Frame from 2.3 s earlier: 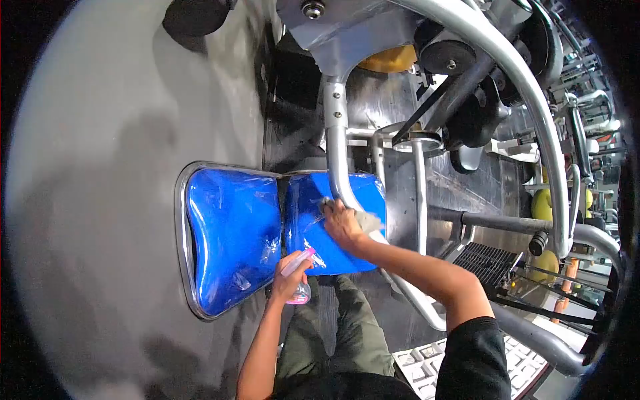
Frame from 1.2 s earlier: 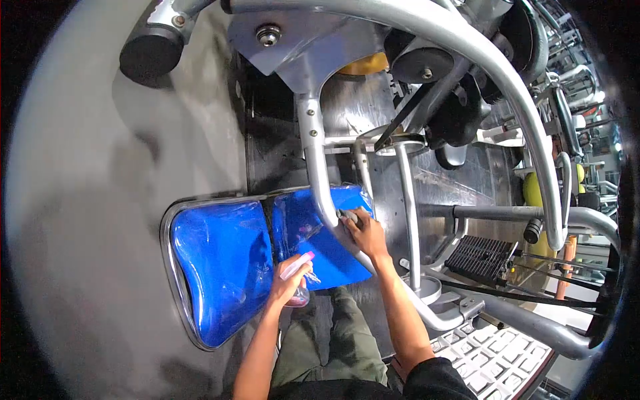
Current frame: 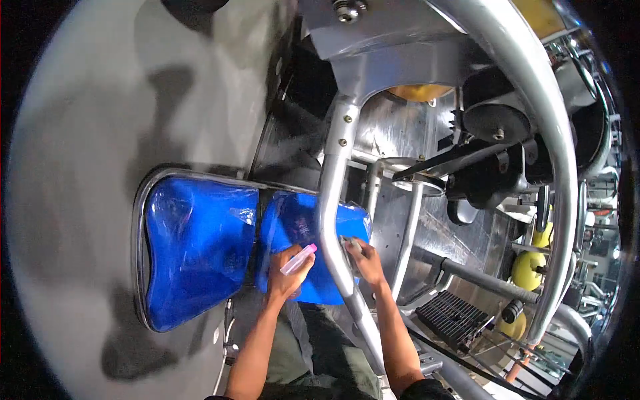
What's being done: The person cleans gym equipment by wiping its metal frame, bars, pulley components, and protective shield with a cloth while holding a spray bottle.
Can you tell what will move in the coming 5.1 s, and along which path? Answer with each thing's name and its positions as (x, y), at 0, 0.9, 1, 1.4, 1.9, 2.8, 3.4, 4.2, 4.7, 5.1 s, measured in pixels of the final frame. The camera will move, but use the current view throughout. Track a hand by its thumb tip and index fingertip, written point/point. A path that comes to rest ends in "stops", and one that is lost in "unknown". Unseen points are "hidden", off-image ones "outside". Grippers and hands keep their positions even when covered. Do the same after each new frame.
clear spray bottle with pink nozzle: (296, 263) (270, 270) (268, 271) (260, 279) (267, 275) (300, 233) (304, 219) (306, 220) (290, 232) (261, 240)
grey cleaning cloth: (351, 246) (315, 198) (312, 192) (308, 185) (326, 227) (345, 219) (351, 189) (340, 213) (307, 187) (302, 196)
left hand: (313, 255)/(305, 260) (285, 261)/(283, 263) (281, 263)/(281, 264) (272, 271)/(271, 274) (281, 269)/(279, 274) (311, 220)/(307, 225) (309, 206)/(303, 206) (308, 207)/(306, 211) (291, 219)/(290, 222) (265, 225)/(267, 232)
right hand: (346, 246)/(347, 243) (319, 225)/(314, 218) (310, 221)/(307, 216) (302, 208)/(305, 208) (328, 246)/(320, 231) (337, 220)/(344, 216) (349, 186)/(348, 187) (336, 236)/(331, 219) (315, 209)/(316, 203) (310, 223)/(312, 218)

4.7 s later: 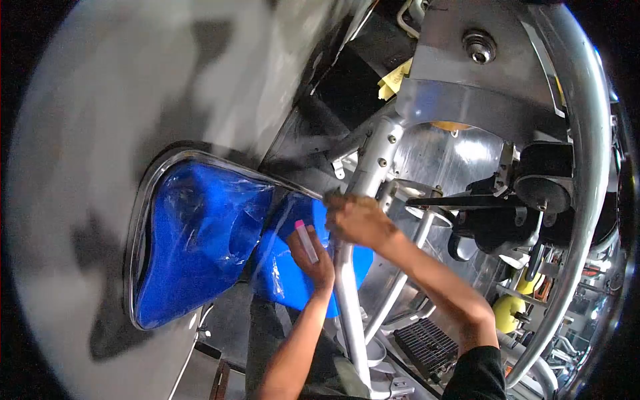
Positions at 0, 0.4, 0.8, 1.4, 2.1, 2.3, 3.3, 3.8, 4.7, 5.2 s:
clear spray bottle with pink nozzle: (306, 243) (273, 246) (287, 244) (324, 217) (331, 219) (330, 218) (342, 218) stops
grey cleaning cloth: (333, 199) (326, 207) (319, 215) (387, 179) (358, 156) (350, 150) (364, 230) (368, 224) (403, 152) (401, 162)
left hand: (311, 230)/(308, 232) (282, 231)/(281, 238) (294, 232)/(296, 236) (332, 204)/(327, 205) (338, 207)/(332, 206) (337, 209)/(331, 205) (358, 207)/(347, 205) (358, 210)/(345, 204) (363, 213)/(349, 206) (363, 213)/(347, 205)
right hand: (337, 225)/(339, 217) (328, 237)/(330, 232) (328, 237)/(326, 234) (380, 203)/(377, 179) (341, 191)/(342, 183) (343, 183)/(346, 178) (369, 213)/(365, 215) (368, 219)/(368, 217) (400, 151)/(409, 144) (400, 157)/(396, 161)

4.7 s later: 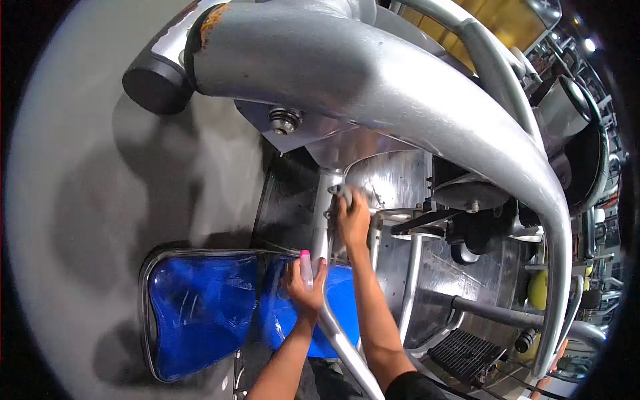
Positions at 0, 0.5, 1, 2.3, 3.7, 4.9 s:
grey cleaning cloth: (345, 197) (351, 205) (350, 193) (316, 173) (327, 217) (350, 325)
right hand: (342, 198)/(349, 188) (347, 202)/(349, 204) (346, 193)/(352, 188) (315, 208)/(315, 199) (323, 245)/(316, 233) (349, 328)/(356, 313)

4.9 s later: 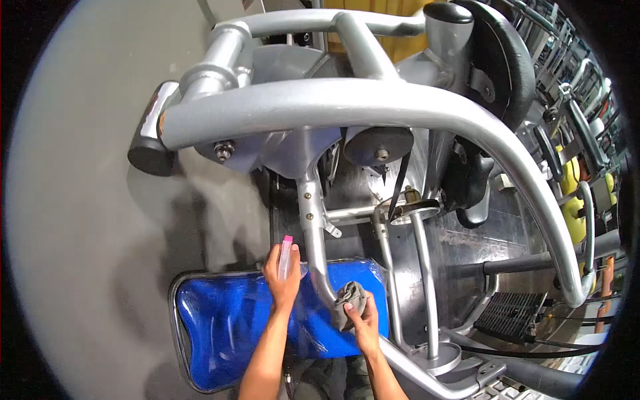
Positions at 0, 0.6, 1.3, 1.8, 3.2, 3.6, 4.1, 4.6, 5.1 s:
clear spray bottle with pink nozzle: (285, 258) (263, 216) (239, 213) (236, 204) (243, 204) (245, 206) (242, 204) (210, 199) (194, 192)
grey cleaning cloth: (349, 303) (322, 272) (308, 163) (307, 158) (321, 168) (306, 182) (296, 187) (294, 197) (262, 174)
left hand: (296, 246)/(291, 255) (275, 203)/(267, 212) (251, 206)/(252, 210) (251, 195)/(252, 202) (258, 195)/(260, 201) (262, 197)/(262, 203) (255, 192)/(256, 197) (223, 186)/(224, 190) (205, 182)/(214, 190)
right hand: (347, 304)/(352, 291) (312, 276)/(323, 263) (298, 165)/(314, 155) (294, 157)/(308, 149) (315, 165)/(329, 160) (305, 179)/(318, 174) (299, 182)/(313, 183) (285, 203)/(299, 187) (250, 181)/(261, 165)

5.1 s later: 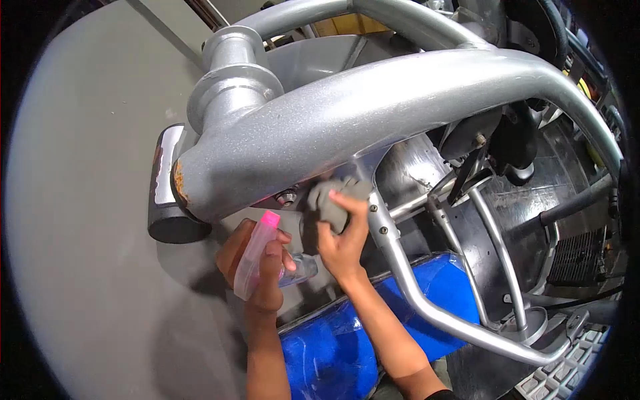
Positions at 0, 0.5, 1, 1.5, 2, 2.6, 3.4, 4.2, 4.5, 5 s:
clear spray bottle with pink nozzle: (261, 257) (236, 266) (221, 273) (240, 275) (278, 263) (285, 261) (336, 268) (426, 215) (410, 229) (401, 243)
grey cleaning cloth: (333, 203) (322, 198) (286, 208) (323, 205) (352, 182) (372, 159) (420, 253) (503, 140) (504, 140) (454, 166)
left hand: (274, 241)/(285, 245) (228, 263)/(248, 242) (211, 268)/(229, 247) (235, 269)/(257, 251) (286, 247)/(298, 243) (292, 241)/(298, 241) (353, 251)/(350, 257) (452, 194)/(436, 202) (432, 215)/(415, 213) (413, 224)/(407, 223)
right hand: (318, 216)/(329, 193) (279, 226)/(280, 184) (280, 252)/(259, 224) (316, 200)/(331, 172) (346, 169)/(359, 156) (361, 148)/(377, 127) (426, 247)/(430, 232) (476, 144)/(503, 112) (488, 146)/(507, 117) (423, 192)/(443, 159)

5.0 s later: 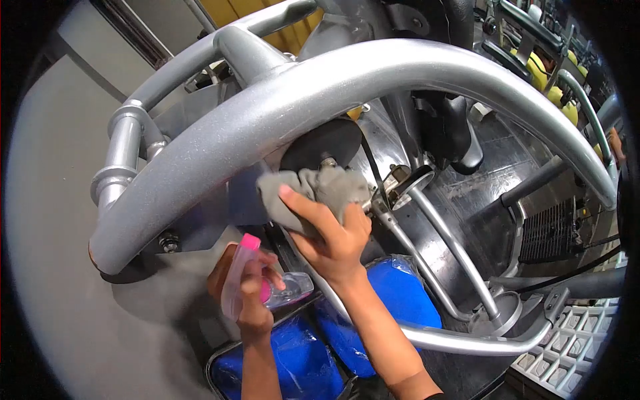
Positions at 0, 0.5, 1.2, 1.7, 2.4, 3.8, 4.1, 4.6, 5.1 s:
clear spray bottle with pink nozzle: (250, 280) (244, 289) (265, 282) (286, 278) (313, 273) (316, 295) (333, 280) (375, 233) (369, 197)
grey cleaning cloth: (313, 195) (367, 174) (345, 208) (365, 179) (373, 179) (364, 216) (396, 216) (394, 171) (385, 171)
left hand: (248, 265)/(265, 259) (244, 274)/(261, 274) (269, 267)/(283, 269) (293, 263)/(303, 265) (316, 254)/(325, 262) (319, 274)/(327, 279) (338, 262)/(345, 267) (386, 210)/(388, 218) (374, 177)/(372, 191)
right hand: (288, 224)/(287, 194) (354, 173)/(370, 158) (340, 213)/(349, 194) (362, 168)/(359, 166) (367, 176)/(370, 160) (369, 186)/(354, 187) (406, 181)/(388, 180) (368, 161)/(368, 174) (369, 173)/(370, 162)

